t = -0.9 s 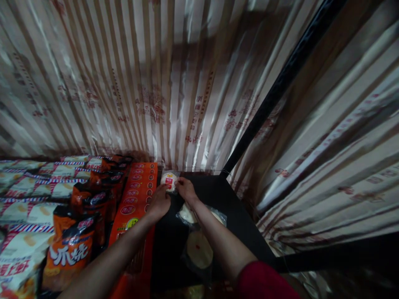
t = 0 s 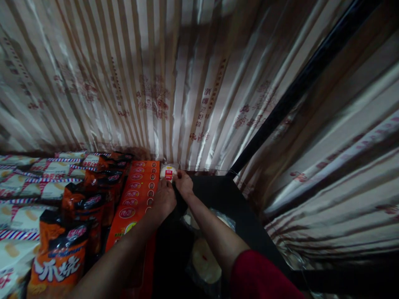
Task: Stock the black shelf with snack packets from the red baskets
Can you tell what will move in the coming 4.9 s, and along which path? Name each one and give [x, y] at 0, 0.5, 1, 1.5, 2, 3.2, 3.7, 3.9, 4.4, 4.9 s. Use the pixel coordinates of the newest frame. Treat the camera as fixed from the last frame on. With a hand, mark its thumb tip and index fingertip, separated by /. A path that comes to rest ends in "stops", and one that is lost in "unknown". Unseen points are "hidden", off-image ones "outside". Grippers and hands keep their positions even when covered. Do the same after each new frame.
round white pastry in clear wrapper: [205, 260] [205, 260] [205, 260] [205, 260] [213, 288] outside outside outside outside outside
left hand: [171, 191]/[170, 184] [172, 191]/[170, 183] [174, 199]/[175, 191] [200, 230]/[200, 217] outside/[213, 266] outside outside outside outside outside
right hand: [175, 175]/[176, 172] [177, 176]/[177, 172] [184, 183]/[181, 178] [214, 212]/[206, 206] [223, 269]/[209, 254] outside outside outside outside outside

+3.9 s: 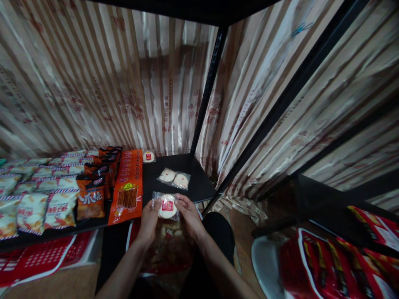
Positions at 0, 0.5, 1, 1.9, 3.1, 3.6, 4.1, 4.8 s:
round white pastry in clear wrapper: [166, 206] [163, 203] [162, 200] [159, 192] [152, 166] [151, 162] stops
left hand: [163, 199]/[163, 201] [155, 199]/[160, 198] [160, 204]/[156, 203] [154, 191]/[153, 187] [149, 172]/[148, 164] [152, 171]/[153, 163] stops
right hand: [175, 201]/[176, 198] [172, 203]/[172, 201] [168, 206]/[172, 204] [164, 192]/[166, 192] [157, 166]/[157, 165] [157, 163]/[156, 162] stops

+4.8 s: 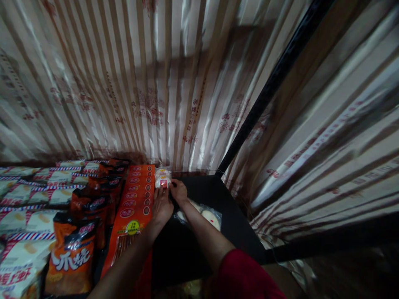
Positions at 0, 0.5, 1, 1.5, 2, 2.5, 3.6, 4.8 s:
round white pastry in clear wrapper: [181, 216] [181, 216] [187, 224] [194, 232] [200, 268] [197, 271] [186, 273] [179, 275]
round white pastry in clear wrapper: [210, 219] [210, 219] [210, 219] [220, 237] [227, 246] stops
left hand: [166, 200]/[167, 189] [165, 202]/[169, 189] [183, 220]/[185, 204] [201, 269]/[193, 237] [200, 292]/[199, 272] [193, 292]/[190, 271] [183, 272]/[179, 262] [182, 283]/[175, 269]
right hand: [171, 184]/[170, 181] [173, 186]/[172, 180] [189, 202]/[183, 196] [204, 236]/[197, 219] [216, 248]/[205, 234] [212, 259]/[202, 246] [201, 280]/[201, 278] [196, 280]/[199, 260]

